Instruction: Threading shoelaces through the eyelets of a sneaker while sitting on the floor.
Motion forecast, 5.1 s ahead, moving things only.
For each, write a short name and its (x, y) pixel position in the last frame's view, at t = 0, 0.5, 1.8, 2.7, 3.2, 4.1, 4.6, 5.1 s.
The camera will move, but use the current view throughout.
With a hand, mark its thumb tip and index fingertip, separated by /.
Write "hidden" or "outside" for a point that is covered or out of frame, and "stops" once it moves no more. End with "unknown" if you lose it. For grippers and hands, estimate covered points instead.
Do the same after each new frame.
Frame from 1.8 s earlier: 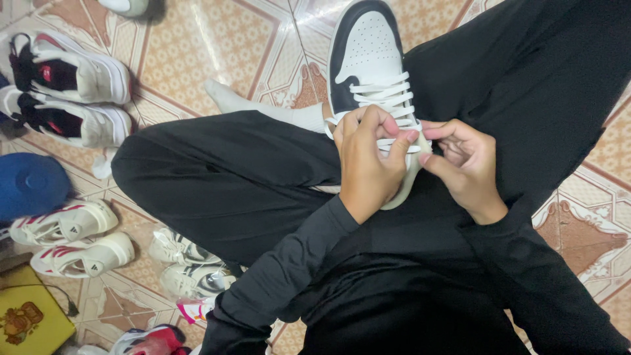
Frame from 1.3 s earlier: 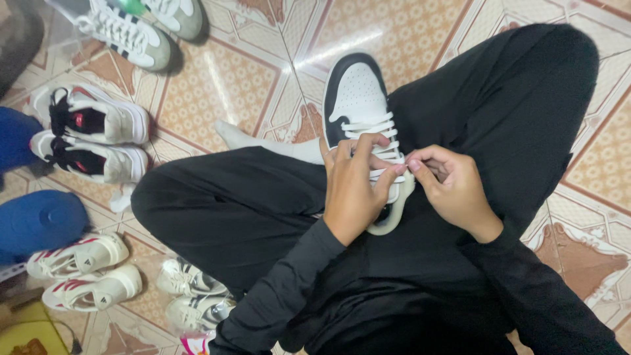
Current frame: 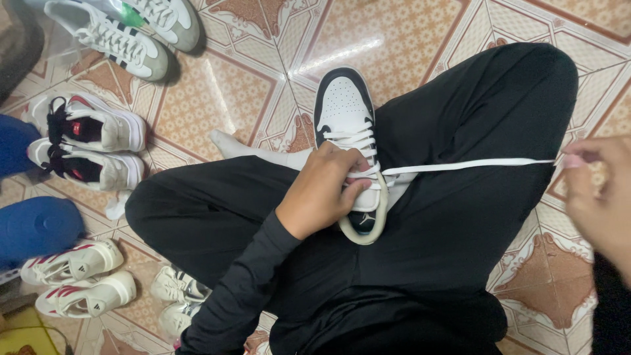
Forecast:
black and white sneaker: (353, 150) (352, 151) (351, 149) (349, 158) (344, 166) (342, 161) (345, 156) (350, 155)
white shoelace: (380, 171) (368, 167) (369, 165) (358, 172) (346, 185) (358, 167) (360, 161) (365, 165)
left hand: (368, 186)/(366, 170) (363, 179)/(357, 169) (369, 175)/(361, 174) (344, 202)/(332, 181) (347, 221)/(328, 190) (359, 179)/(358, 174) (364, 181)/(360, 184) (365, 179)/(361, 183)
right hand: (565, 156)/(559, 147) (389, 172)/(380, 170) (396, 166)/(409, 184) (430, 189)/(434, 213) (457, 178)/(455, 172) (426, 181)/(420, 149) (378, 177)/(372, 173) (385, 175)/(391, 193)

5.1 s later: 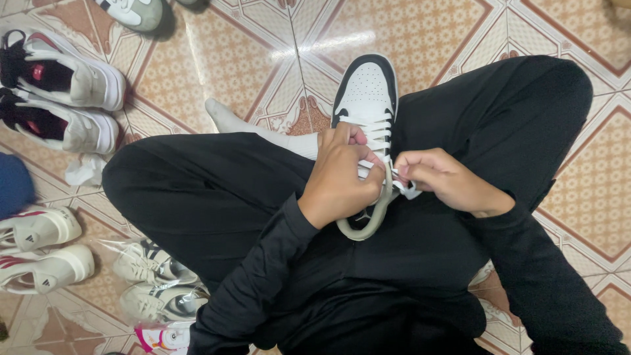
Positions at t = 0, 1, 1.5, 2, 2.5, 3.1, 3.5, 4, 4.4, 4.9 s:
black and white sneaker: (367, 143) (364, 140) (360, 144) (359, 145) (358, 147) (362, 150) (352, 148) (346, 145) (345, 145) (356, 144)
white shoelace: (381, 155) (372, 153) (358, 156) (359, 157) (358, 158) (363, 159) (353, 156) (337, 158) (334, 158) (357, 156)
left hand: (380, 170)/(374, 173) (345, 182)/(336, 166) (342, 187)/(337, 175) (341, 190)/(337, 178) (331, 185)/(336, 177) (335, 184)/(340, 179) (318, 177)/(324, 177) (232, 182)/(238, 180) (201, 194)/(209, 193) (219, 190)/(221, 195)
right hand: (399, 168)/(403, 186) (456, 151)/(445, 151) (352, 191)/(350, 186) (349, 186)/(354, 189) (346, 185)/(349, 188) (346, 188)/(355, 192) (347, 187)/(357, 189) (356, 175)/(370, 178) (357, 172)/(358, 155) (376, 178)/(387, 141)

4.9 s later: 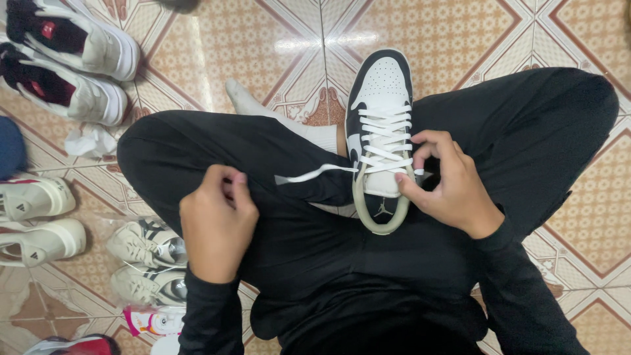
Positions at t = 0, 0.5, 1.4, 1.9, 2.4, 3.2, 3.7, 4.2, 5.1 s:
left hand: (239, 175)/(240, 180) (357, 182)/(350, 181) (341, 181)/(347, 189) (354, 186)/(356, 192) (360, 164)/(362, 162) (364, 165)/(360, 170) (367, 165)/(364, 167) (368, 166)/(367, 168) (307, 193)/(313, 186)
right hand: (399, 177)/(415, 140) (419, 183)/(426, 165) (441, 173)/(441, 163) (405, 156)/(399, 145) (379, 186)/(389, 156) (384, 190)/(408, 153) (425, 178)/(426, 166) (442, 180)/(449, 170) (472, 185)/(459, 184)

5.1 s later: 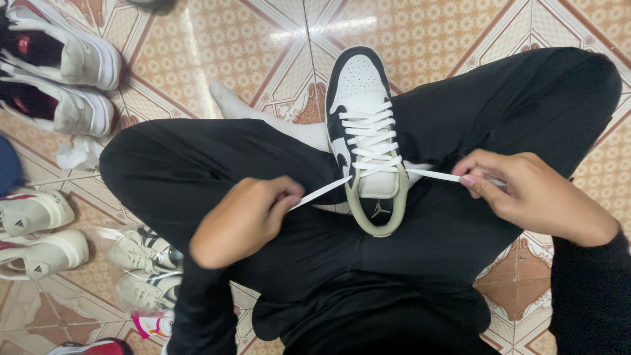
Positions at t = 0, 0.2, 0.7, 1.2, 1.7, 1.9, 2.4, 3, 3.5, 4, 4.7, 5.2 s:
white shoelace: (374, 156) (373, 159) (369, 168) (357, 171) (361, 149) (356, 150) (354, 150) (370, 160) (370, 156) (367, 157) (370, 160) (374, 163)
left hand: (298, 199)/(303, 191) (275, 221)/(274, 232) (357, 194)/(373, 204) (379, 160)/(388, 138) (346, 144)/(359, 125) (374, 172)/(372, 158) (384, 165)/(384, 165) (365, 151)/(371, 151) (365, 160)/(367, 155) (366, 170)/(365, 170) (317, 178)/(303, 171) (349, 181)/(352, 176)
right hand: (469, 180)/(456, 179) (478, 190)/(484, 203) (464, 214)/(461, 225) (376, 209)/(367, 208) (372, 157)/(362, 153) (369, 153)/(358, 147) (358, 157)/(350, 137) (399, 185)/(393, 173) (379, 170)/(381, 153) (383, 164)/(371, 160) (417, 171)/(412, 161) (409, 165)/(401, 163)

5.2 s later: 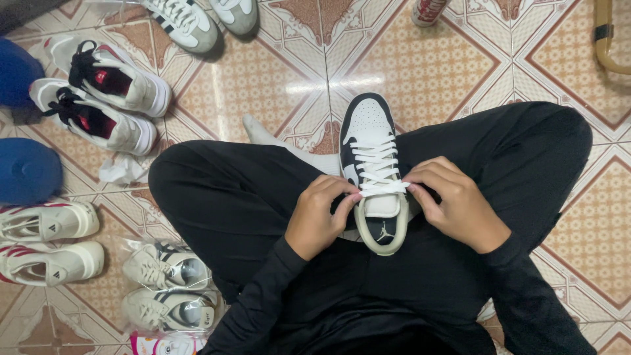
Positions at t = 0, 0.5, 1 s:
left hand: (358, 194)/(361, 190) (367, 211)/(357, 196) (335, 197)/(328, 203)
right hand: (409, 183)/(403, 181) (420, 177)/(413, 173) (426, 183)/(420, 186)

